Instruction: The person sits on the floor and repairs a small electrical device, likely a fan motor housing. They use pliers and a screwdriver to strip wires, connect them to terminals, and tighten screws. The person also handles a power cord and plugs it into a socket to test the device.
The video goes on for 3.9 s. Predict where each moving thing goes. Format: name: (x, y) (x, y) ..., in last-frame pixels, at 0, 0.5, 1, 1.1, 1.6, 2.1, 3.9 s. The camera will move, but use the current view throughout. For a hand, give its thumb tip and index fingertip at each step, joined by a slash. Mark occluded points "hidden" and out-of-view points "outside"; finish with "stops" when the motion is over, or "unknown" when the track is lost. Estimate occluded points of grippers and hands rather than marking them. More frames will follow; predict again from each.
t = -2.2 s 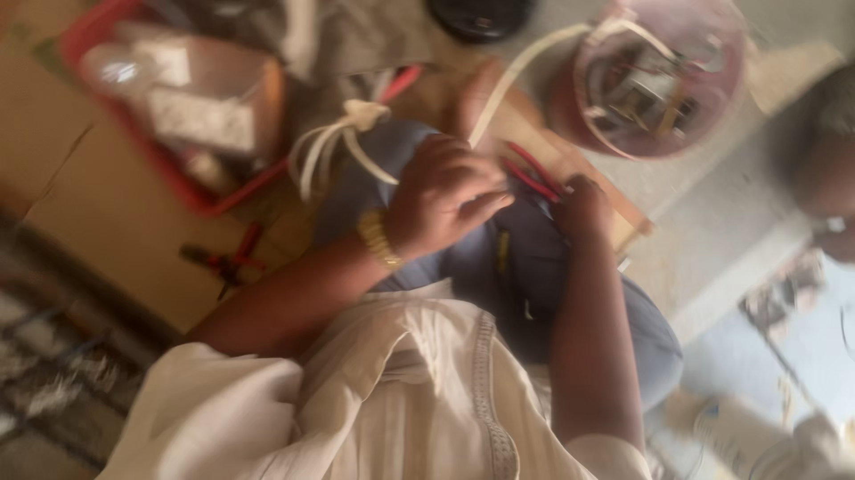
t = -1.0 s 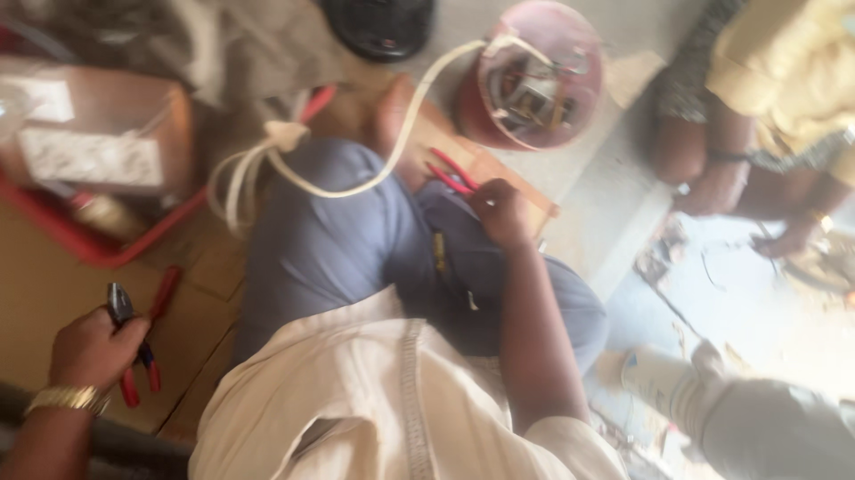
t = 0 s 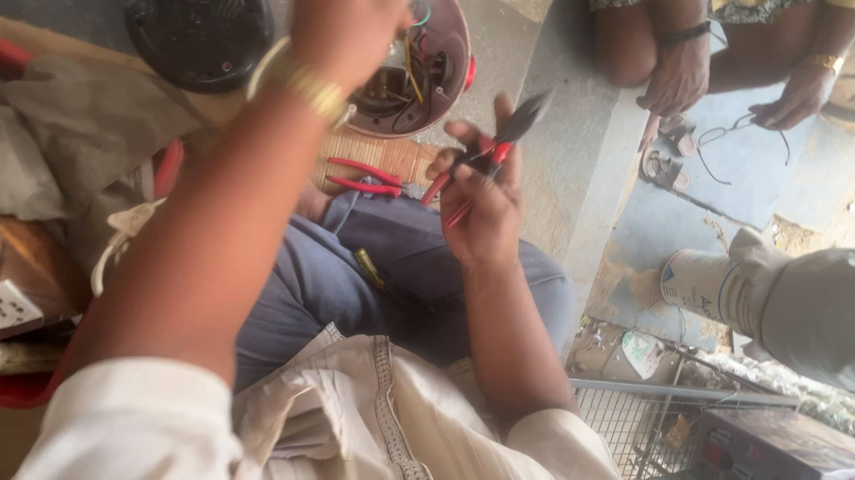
red and black wire stripper pliers: (492, 153) (423, 135) (437, 118) (440, 121) (497, 113) (540, 79) (549, 62)
right hand: (465, 168)/(471, 125) (413, 175)/(395, 141) (415, 155)/(412, 137) (419, 155)/(416, 137) (465, 132)/(458, 124) (511, 112)/(508, 101) (504, 105)/(487, 70)

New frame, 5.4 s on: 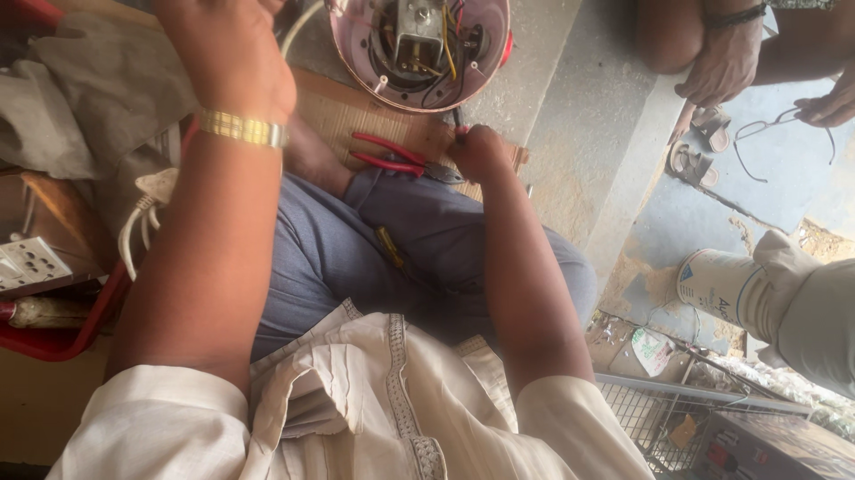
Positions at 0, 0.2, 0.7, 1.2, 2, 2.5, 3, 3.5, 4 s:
thin red wire: hidden hidden hidden (390, 18) (378, 28) (389, 23) (437, 38) (450, 41) (455, 33)
left hand: outside outside (378, 36)/(371, 17) (392, 41)/(393, 29) (385, 47)/(389, 39) (392, 48)/(391, 41) (439, 50)/(428, 39) (448, 51)/(438, 39) (441, 49)/outside
right hand: (448, 137)/(463, 149) (501, 93)/(506, 93) (390, 62)/(385, 51) (410, 66)/(407, 62) (385, 61)/(399, 64) (408, 51)/(414, 34) (452, 41)/(455, 37) (462, 32)/(465, 32) (496, 8)/(492, 18)

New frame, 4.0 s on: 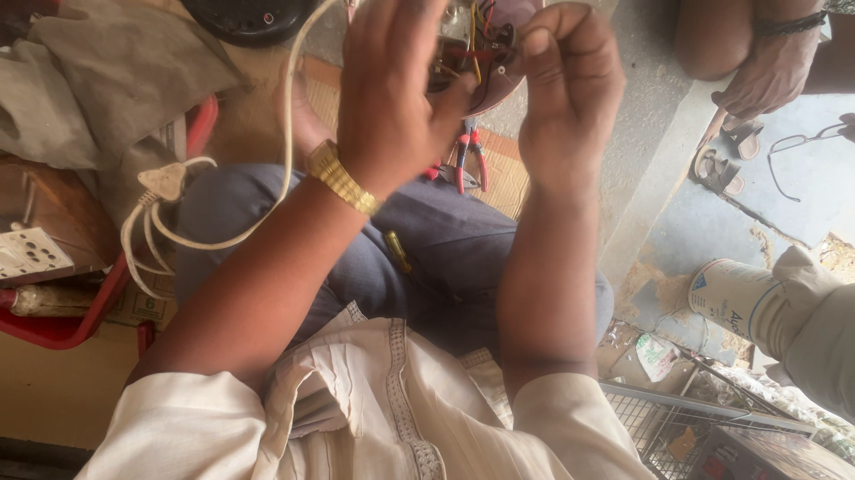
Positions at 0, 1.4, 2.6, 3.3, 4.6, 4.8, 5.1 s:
small piece of red sandpaper: hidden hidden hidden hidden outside (260, 75) (312, 77)
thin red wire: (486, 55) hidden hidden hidden hidden hidden (359, 76)
left hand: (471, 72)/(473, 11) (374, 44)/(385, 31) (51, 258)/outside outside outside (242, 114)/(226, 104) (284, 112)/(275, 96)
right hand: (532, 32)/(527, 41) (431, 154)/(454, 138) (418, 56)/(408, 54) (426, 45)/(418, 46) (417, 86)/(425, 70) (406, 98)/(402, 87) (369, 103)/(364, 97)

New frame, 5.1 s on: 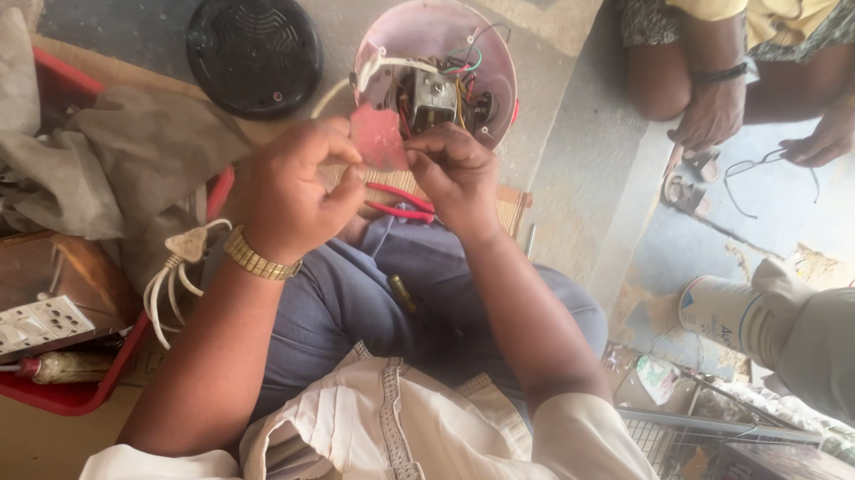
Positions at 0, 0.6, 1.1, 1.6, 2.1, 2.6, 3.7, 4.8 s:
small piece of red sandpaper: (378, 137) (404, 131) (368, 128) (390, 144) (381, 148) (273, 91) hidden (375, 138)
thin red wire: (405, 133) (402, 124) (399, 116) (398, 121) (396, 124) (405, 126) (401, 122) (394, 124)
left hand: (353, 166)/(349, 154) (378, 150)/(386, 126) (351, 148)/(345, 142) (382, 161)/(385, 137) (370, 135)/(371, 133) (225, 57)/(236, 56) (253, 66)/(254, 85) (364, 130)/(358, 128)
right hand: (412, 155)/(409, 150) (398, 162)/(393, 156) (395, 148)/(397, 134) (389, 162)/(393, 154) (389, 162)/(396, 156) (394, 152)/(397, 148) (395, 145)/(396, 140) (399, 142)/(401, 135)

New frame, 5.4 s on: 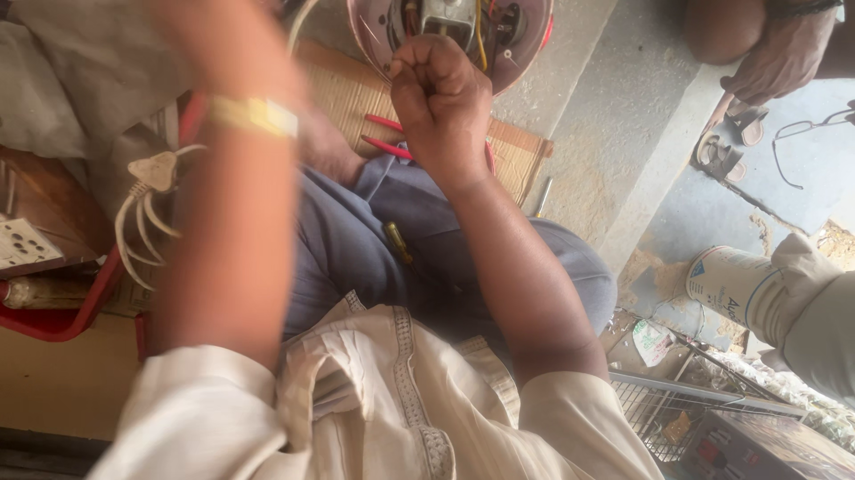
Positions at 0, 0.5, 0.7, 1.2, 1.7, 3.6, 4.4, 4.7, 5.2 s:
thin red wire: (394, 40) (402, 68) (404, 66) (412, 56) (426, 53) hidden hidden hidden hidden
left hand: outside (295, 34)/(286, 23) (414, 26)/(405, 6) outside outside outside/(485, 20) unknown
right hand: (404, 66)/(404, 66) (441, 36)/(437, 41) (436, 36)/(430, 37) unknown

